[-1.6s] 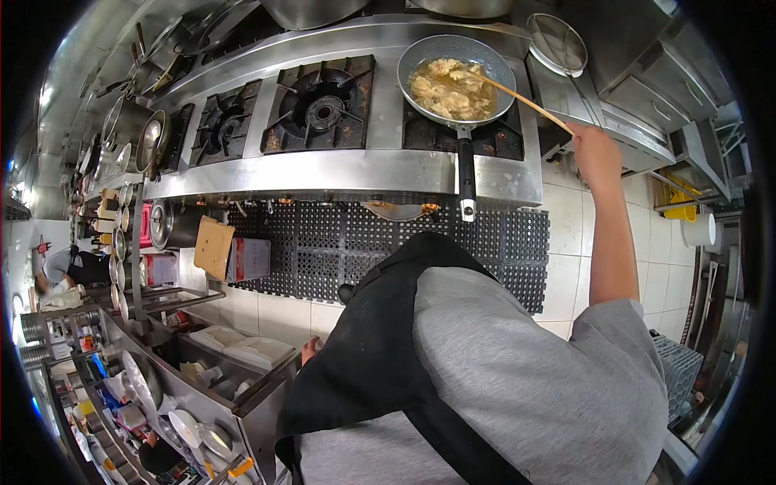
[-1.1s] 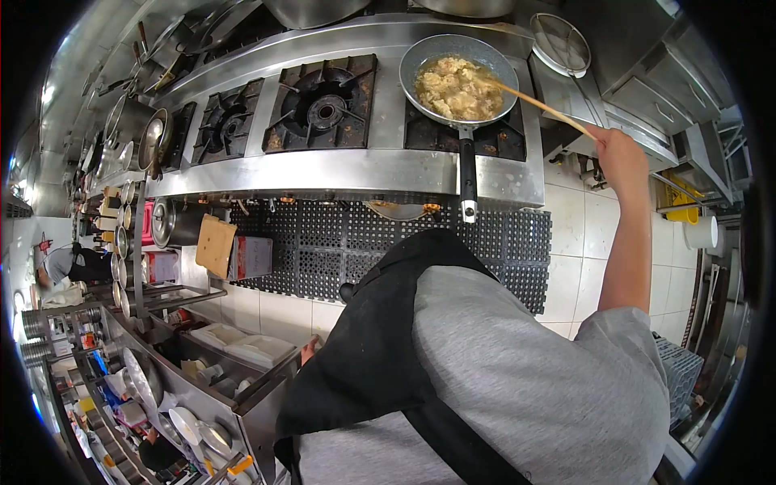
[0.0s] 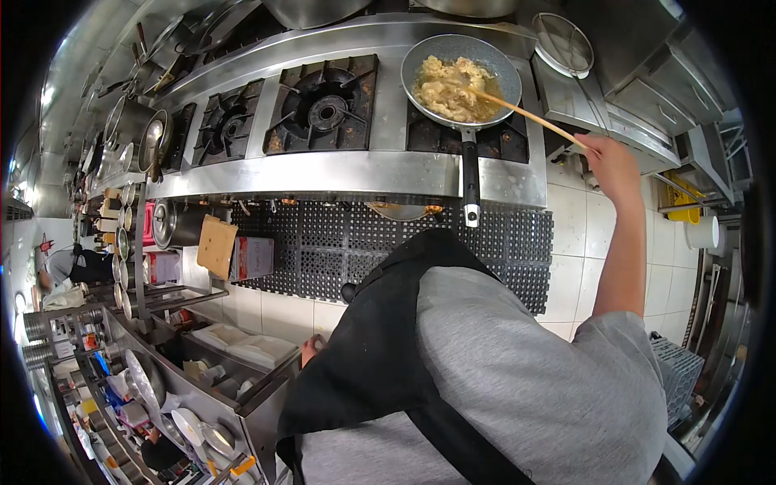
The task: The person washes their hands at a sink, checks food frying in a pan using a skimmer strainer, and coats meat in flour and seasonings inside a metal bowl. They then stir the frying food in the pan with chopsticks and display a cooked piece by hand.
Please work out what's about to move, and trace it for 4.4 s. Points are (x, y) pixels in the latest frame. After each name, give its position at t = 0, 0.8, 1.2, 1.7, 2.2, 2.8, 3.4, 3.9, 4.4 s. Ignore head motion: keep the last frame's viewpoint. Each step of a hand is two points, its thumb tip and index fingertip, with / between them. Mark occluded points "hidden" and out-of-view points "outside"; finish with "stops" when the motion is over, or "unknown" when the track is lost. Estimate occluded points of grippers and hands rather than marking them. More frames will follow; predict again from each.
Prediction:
long wooden chopsticks: (529, 114) (524, 124) (511, 132) (529, 108) (515, 107) (527, 104) (549, 133) (533, 109) (534, 89)
right hand: (590, 150)/(580, 137) (592, 163)/(582, 150) (572, 166)/(563, 155) (579, 151)/(573, 140) (575, 152)/(568, 141) (585, 151)/(576, 138) (616, 156)/(604, 141) (593, 141)/(583, 125) (589, 129)/(580, 116)

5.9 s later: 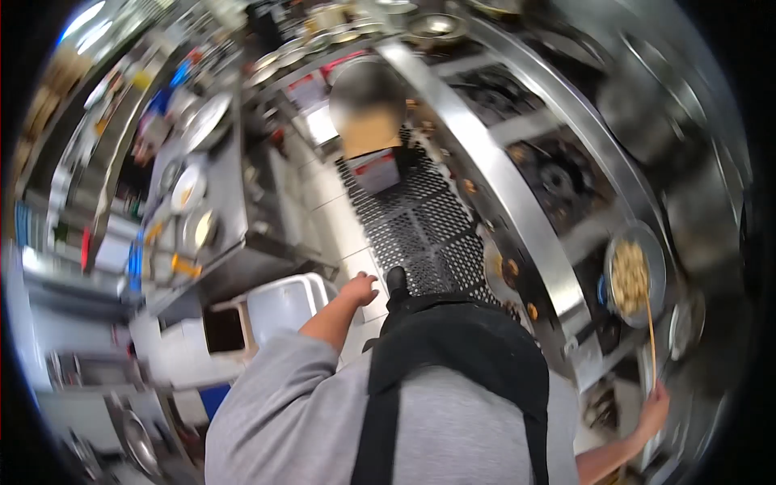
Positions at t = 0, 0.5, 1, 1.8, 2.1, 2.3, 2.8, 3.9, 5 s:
long wooden chopsticks: (652, 343) (643, 350) (668, 279) (434, 28) (400, 18) (387, 13) (375, 12) (392, 17) (436, 36)
battered fried chicken piece: hidden (185, 193) (185, 193) (185, 193) (185, 192) (186, 192) (176, 185) (174, 171) (204, 114)
left hand: (376, 293)/(375, 280) (363, 309)/(360, 298) (359, 260)/(354, 243) (181, 196)/(178, 196) (187, 193)/(184, 192) (186, 194)/(184, 193) (167, 186)/(174, 186) (168, 174)/(171, 171) (197, 113)/(205, 106)
right hand: (656, 393)/(660, 382) (661, 399)/(666, 390) (673, 357)/(676, 344) (439, 84)/(438, 92) (408, 66)/(411, 72) (396, 58)/(399, 63) (384, 54)/(386, 59) (398, 65)/(399, 70) (428, 92)/(429, 98)

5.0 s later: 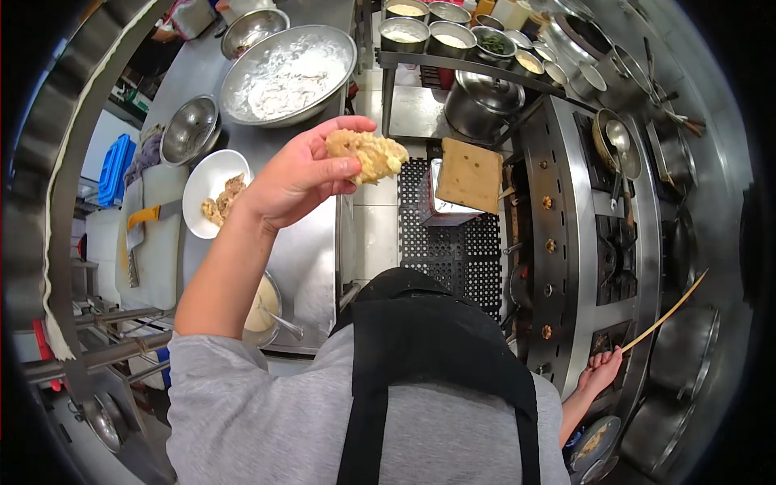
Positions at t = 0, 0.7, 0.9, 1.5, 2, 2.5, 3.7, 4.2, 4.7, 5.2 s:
long wooden chopsticks: (667, 315) (671, 341) (673, 341) (676, 329) (677, 334) (670, 338) stops
battered fried chicken piece: (366, 156) (423, 297) (395, 275) (321, 216) (392, 162) (408, 158) (412, 178) (435, 318) (404, 325) (376, 330)
left hand: (358, 160)/(373, 126) (363, 389)/(493, 332) (285, 371)/(411, 357) (339, 249)/(376, 231) (364, 133)/(401, 144) (391, 152)/(412, 145) (400, 178)/(421, 152) (387, 406)/(513, 332) (344, 452)/(480, 409) (328, 385)/(440, 382)
right hand: (621, 350)/(616, 348) (624, 378)/(619, 374) (625, 379)/(620, 375) (629, 369)/(624, 365) (628, 372)/(623, 370) (623, 375)/(618, 372) (618, 380)/(614, 377) (616, 381)/(611, 378) (619, 382)/(615, 378) (622, 379)/(618, 374)

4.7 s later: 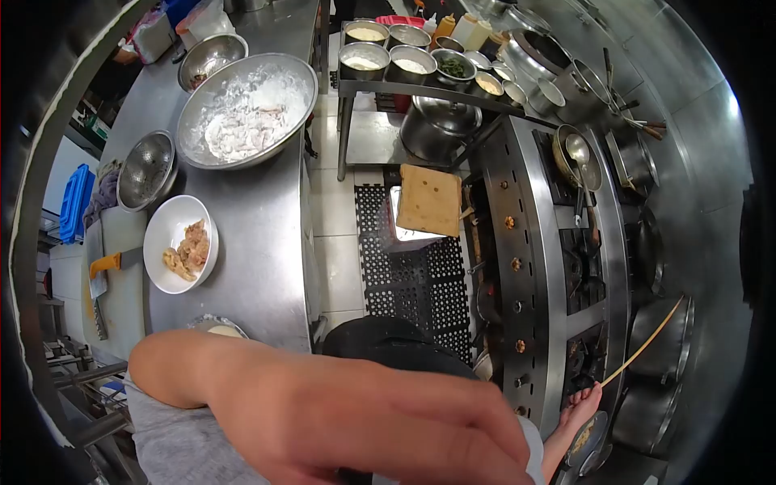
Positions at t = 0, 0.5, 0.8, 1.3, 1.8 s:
long wooden chopsticks: (646, 346) (647, 343) (647, 343) (646, 339) (639, 326)
battered fried chicken piece: (438, 450) (416, 456) (413, 413) (397, 267) (396, 281)
left hand: outside outside/(467, 477) (377, 443)/(462, 405) (338, 218)/(408, 228) (336, 227)/(406, 232)
right hand: (600, 386)/(595, 383) (602, 384)/(598, 379) (603, 383)/(599, 379) (602, 379)/(598, 376) (598, 369)/(592, 366)

